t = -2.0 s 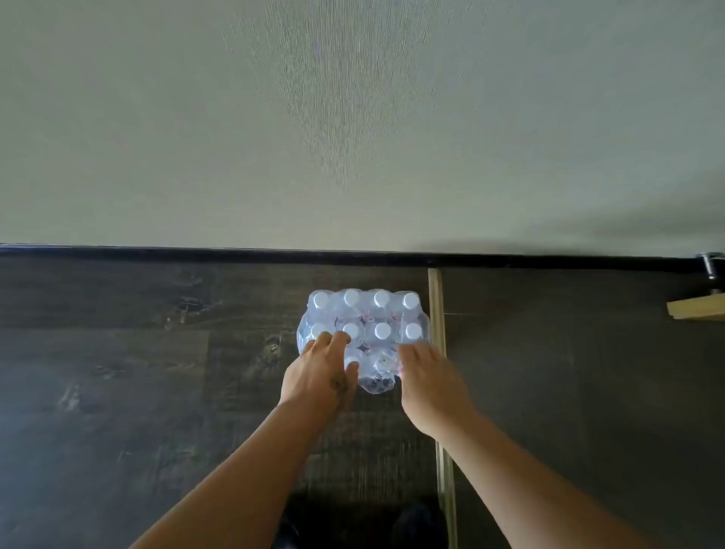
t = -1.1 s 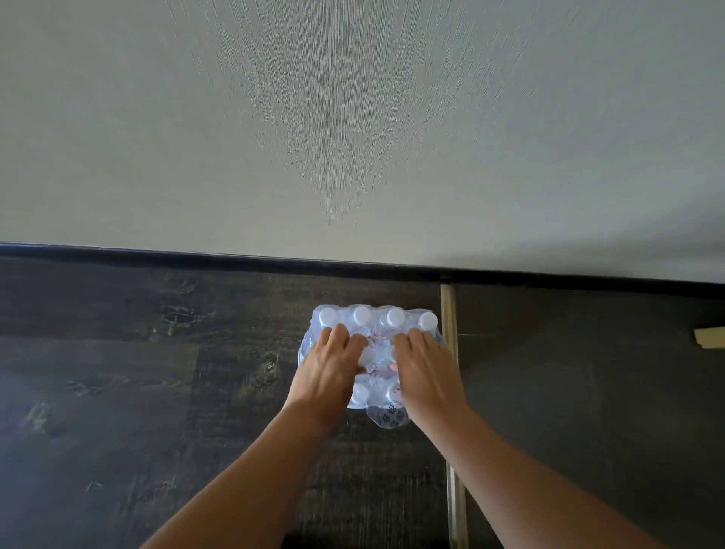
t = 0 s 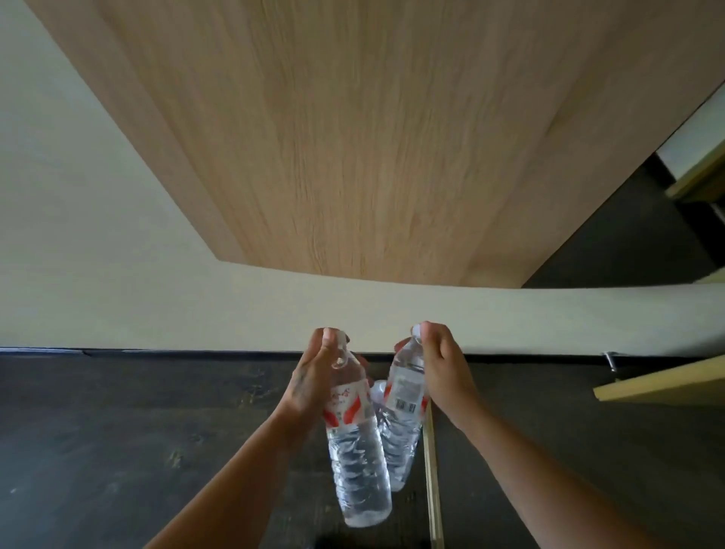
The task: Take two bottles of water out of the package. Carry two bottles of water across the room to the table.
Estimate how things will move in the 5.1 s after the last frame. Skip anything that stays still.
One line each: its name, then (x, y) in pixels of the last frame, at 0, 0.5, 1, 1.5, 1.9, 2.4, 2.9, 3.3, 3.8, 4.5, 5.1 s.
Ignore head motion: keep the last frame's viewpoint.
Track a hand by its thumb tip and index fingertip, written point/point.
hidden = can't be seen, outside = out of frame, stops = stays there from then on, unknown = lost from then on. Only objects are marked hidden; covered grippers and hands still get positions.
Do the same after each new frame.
clear water bottle with red and white label: (355, 432) (309, 462) (268, 449) (121, 494) outside hidden hidden hidden hidden hidden hidden
clear water bottle with red and white label: (403, 408) (406, 436) (383, 427) (270, 411) outside hidden hidden hidden hidden hidden hidden
left hand: (335, 333)/(345, 350) (303, 368)/(305, 388) (276, 376)/(313, 399) (80, 437)/(163, 441) outside unknown
right hand: (422, 326)/(411, 334) (386, 367)/(386, 382) (353, 375)/(345, 403) (266, 348)/(242, 399) outside unknown

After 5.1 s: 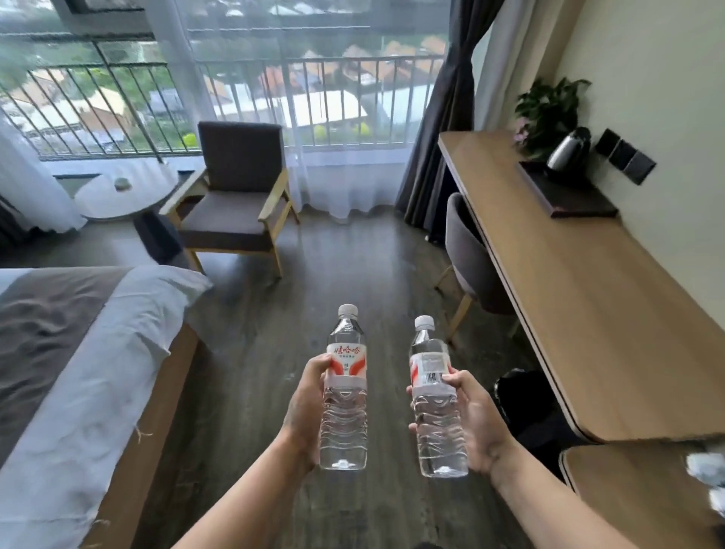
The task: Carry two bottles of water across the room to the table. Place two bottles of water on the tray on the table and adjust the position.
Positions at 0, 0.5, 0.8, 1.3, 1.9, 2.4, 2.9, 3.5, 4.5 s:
clear water bottle with red and white label: (344, 389) (356, 201) (357, 147) (397, 106) (479, 97) (520, 117) (542, 121) (595, 137) (609, 170)
clear water bottle with red and white label: (435, 398) (408, 205) (397, 158) (427, 120) (499, 116) (526, 125) (543, 133) (598, 158) (614, 183)
left hand: (338, 358)/(366, 378) (356, 185)/(370, 199) (359, 136)/(369, 146) (399, 97)/(405, 107) (486, 89)/(485, 99) (531, 106)/(525, 123) (547, 117)/(553, 124) (595, 139)/(608, 136) (601, 176)/(614, 167)
right hand: (435, 380)/(410, 376) (409, 192)/(393, 203) (397, 146)/(384, 157) (429, 106)/(420, 125) (505, 110)/(495, 117) (532, 115)/(527, 131) (545, 125)/(553, 137) (587, 156)/(609, 159) (601, 186)/(626, 182)

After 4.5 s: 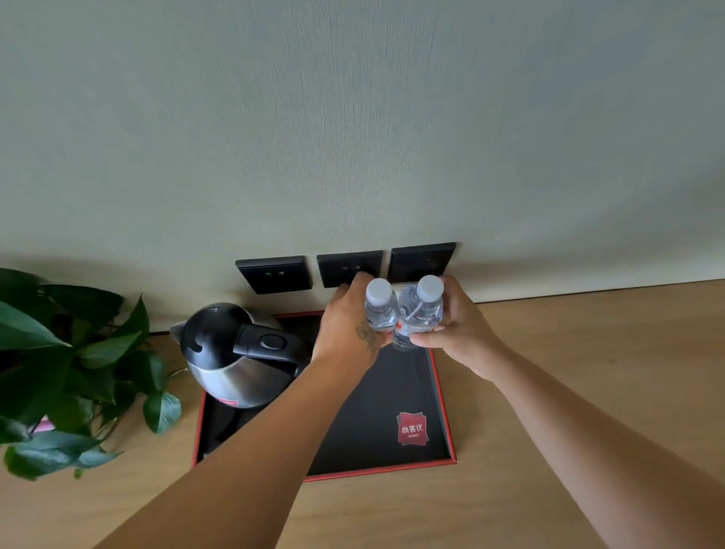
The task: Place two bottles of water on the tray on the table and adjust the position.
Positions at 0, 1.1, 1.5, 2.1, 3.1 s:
clear water bottle with red and white label: (381, 311) (375, 329) (370, 332) (378, 329) (377, 316)
clear water bottle with red and white label: (417, 314) (416, 325) (415, 326) (419, 330) (414, 311)
left hand: (394, 334)/(376, 299) (365, 278)/(381, 287) (351, 287)/(369, 290) (381, 304)/(387, 271) (376, 297)/(379, 276)
right hand: (415, 342)/(423, 292) (422, 297)/(413, 284) (407, 295)/(426, 289) (423, 314)/(432, 293) (422, 288)/(431, 273)

